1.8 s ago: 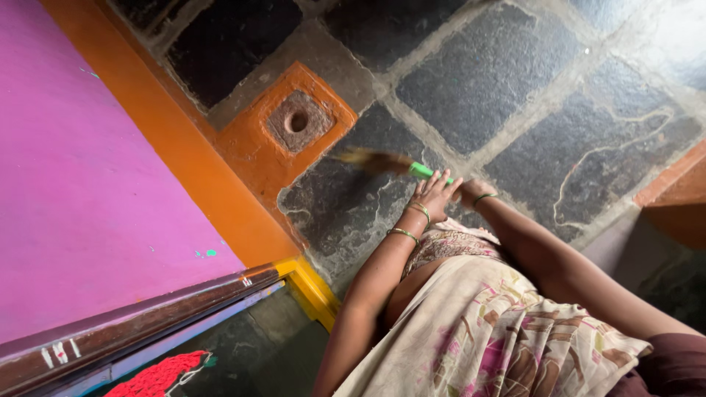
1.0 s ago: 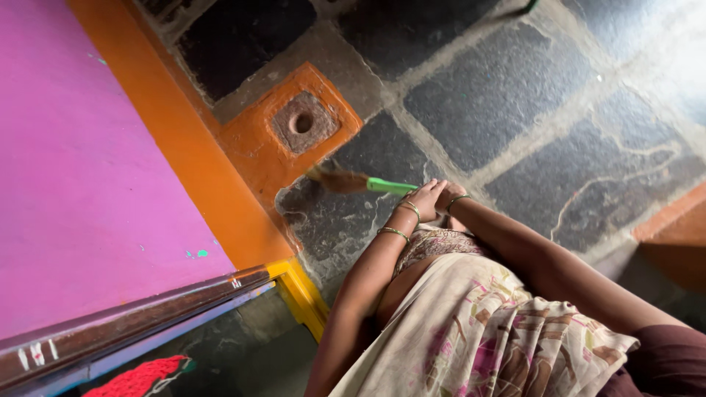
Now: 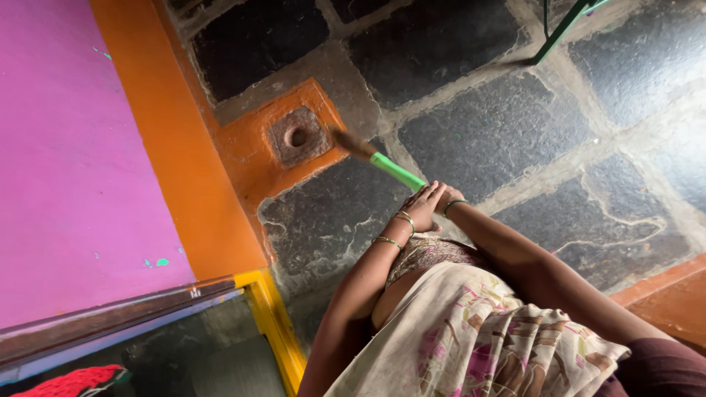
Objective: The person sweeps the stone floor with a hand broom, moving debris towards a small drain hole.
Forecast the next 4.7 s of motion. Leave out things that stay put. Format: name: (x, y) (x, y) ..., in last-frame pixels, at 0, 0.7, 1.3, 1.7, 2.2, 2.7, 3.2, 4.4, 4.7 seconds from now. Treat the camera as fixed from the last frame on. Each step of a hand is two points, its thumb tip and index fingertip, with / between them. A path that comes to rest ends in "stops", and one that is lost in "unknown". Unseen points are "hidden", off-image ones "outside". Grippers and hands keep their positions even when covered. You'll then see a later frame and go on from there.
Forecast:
grass hand broom with green handle: (376, 159) (451, 130) (380, 158) (455, 142) (403, 132) (444, 132) (426, 114) (409, 159) (405, 195)
left hand: (439, 230)/(443, 182) (421, 214)/(445, 171) (415, 209)/(437, 176) (418, 206)/(451, 173) (422, 202)/(450, 158) (432, 203)/(454, 160) (435, 205)/(449, 154) (439, 230)/(457, 189) (450, 243)/(462, 201)
right hand: (428, 208)/(429, 195) (439, 178)/(443, 186) (412, 209)/(403, 178) (441, 184)/(443, 186) (429, 180)/(433, 175) (445, 171)/(446, 176) (441, 167)/(442, 154) (440, 205)/(441, 200) (445, 225)/(447, 223)

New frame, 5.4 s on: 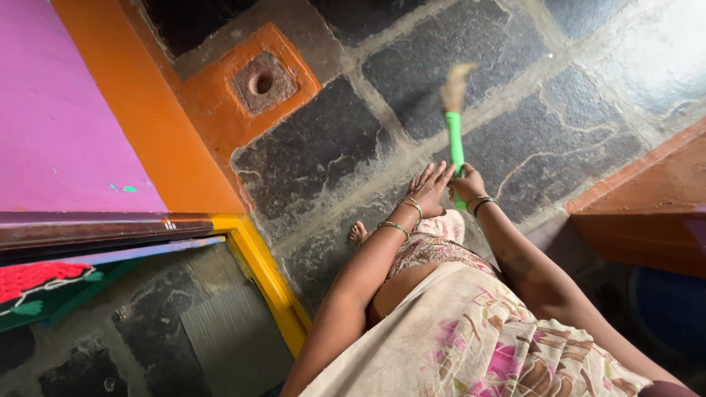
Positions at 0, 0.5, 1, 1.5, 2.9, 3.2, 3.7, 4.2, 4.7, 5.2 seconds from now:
grass hand broom with green handle: (453, 117) (408, 165) (454, 125) (399, 169) (444, 139) (438, 111) (359, 171) (403, 119) (319, 152) (350, 127)
left hand: (440, 213)/(453, 165) (445, 222)/(454, 178) (452, 225)/(459, 174) (446, 220)/(448, 173) (448, 227)/(447, 179) (439, 218)/(432, 168) (409, 213)/(399, 167) (399, 215)/(385, 170) (382, 207)/(357, 161) (356, 212)/(334, 169)
right hand: (448, 182)/(455, 168) (443, 210)/(441, 200) (456, 178)/(453, 176) (431, 192)/(434, 192) (454, 180)/(454, 175) (432, 166)/(439, 153) (400, 180)/(398, 186) (398, 170)/(407, 150) (361, 181)/(356, 175) (352, 173)/(356, 157)

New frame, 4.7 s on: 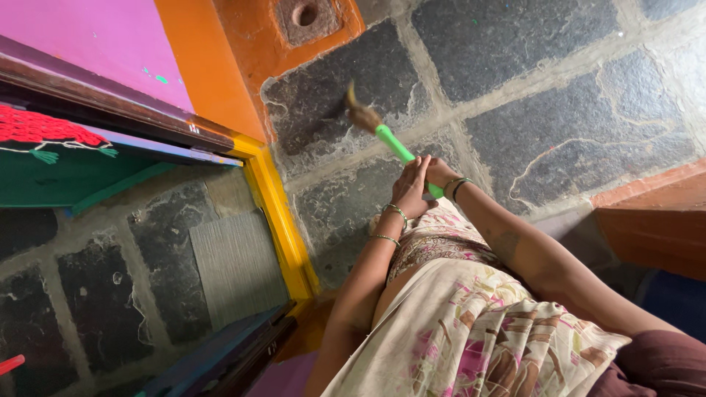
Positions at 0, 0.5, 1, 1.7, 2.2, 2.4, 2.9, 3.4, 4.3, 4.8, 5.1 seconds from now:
grass hand broom with green handle: (382, 131) (419, 112) (358, 126) (415, 120) (373, 138) (340, 153) (395, 107) (365, 132) (370, 139) (381, 117) (361, 141)
left hand: (437, 205)/(426, 153) (410, 203)/(399, 155) (402, 205)/(390, 157) (400, 219)/(390, 169) (397, 213)/(386, 165) (395, 213)/(383, 166) (388, 207)/(377, 157) (389, 209)/(394, 161) (387, 203)/(400, 164) (394, 207)/(399, 161) (395, 208)/(399, 162)
right hand: (417, 171)/(413, 163) (409, 160)/(415, 145) (382, 169)/(381, 163) (405, 167)/(407, 153) (389, 177)/(384, 172) (381, 174)/(380, 180) (397, 166)/(396, 152) (383, 191)/(385, 176) (377, 183)/(379, 177) (378, 181)/(383, 171) (381, 191)/(382, 177)

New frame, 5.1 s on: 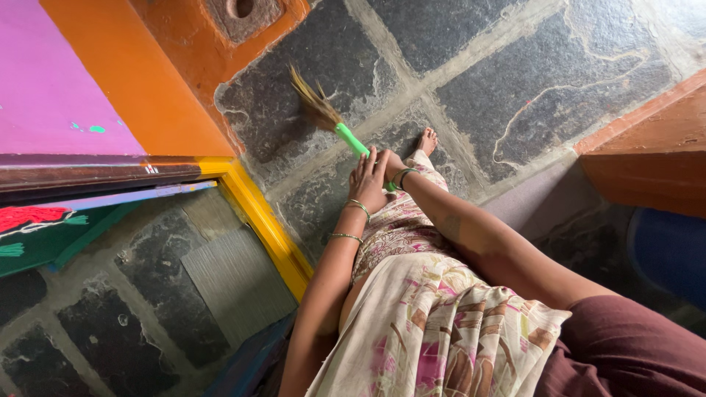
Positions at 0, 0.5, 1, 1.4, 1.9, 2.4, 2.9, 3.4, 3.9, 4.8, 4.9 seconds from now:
grass hand broom with green handle: (340, 128) (414, 79) (342, 122) (375, 100) (344, 102) (372, 109) (328, 120) (368, 109) (304, 82) (353, 37) (296, 61)
left hand: (392, 197)/(386, 148) (396, 197)/(390, 148) (391, 194)/(384, 147) (383, 191)/(388, 150) (398, 194)/(383, 143) (406, 193)/(387, 147) (404, 186)/(372, 146) (385, 184)/(370, 137) (365, 162)/(348, 108) (356, 161)/(339, 106) (353, 155)/(334, 101)
right hand: (373, 176)/(371, 161) (397, 149)/(395, 138) (369, 171)/(365, 160) (381, 155)/(377, 151) (370, 160)/(371, 152) (386, 142)/(385, 137) (378, 154)/(371, 152) (381, 141)/(374, 132) (351, 122)/(347, 123) (345, 112)/(342, 105) (337, 116)/(330, 111)

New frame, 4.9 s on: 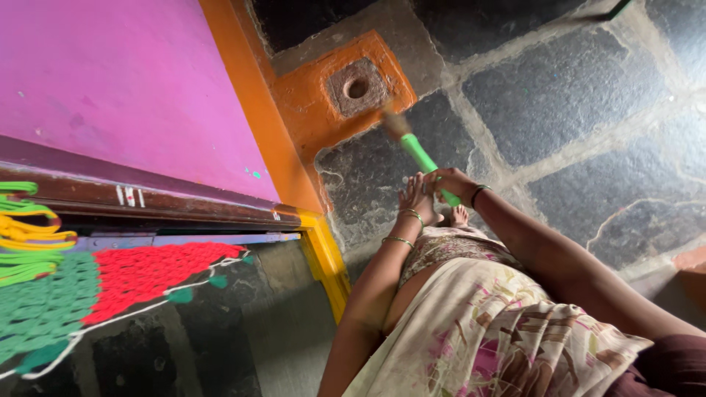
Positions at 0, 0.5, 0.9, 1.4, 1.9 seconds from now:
grass hand broom with green handle: (407, 139) (425, 162) (476, 126) (399, 165) (484, 107)
left hand: (443, 219)/(433, 172) (450, 215)/(440, 170) (460, 215)/(449, 173) (459, 213)/(446, 168) (449, 192)/(448, 146)
right hand: (433, 185)/(426, 181) (449, 181)/(444, 176) (454, 170)/(449, 162) (445, 187)/(438, 185) (469, 152)/(465, 140)

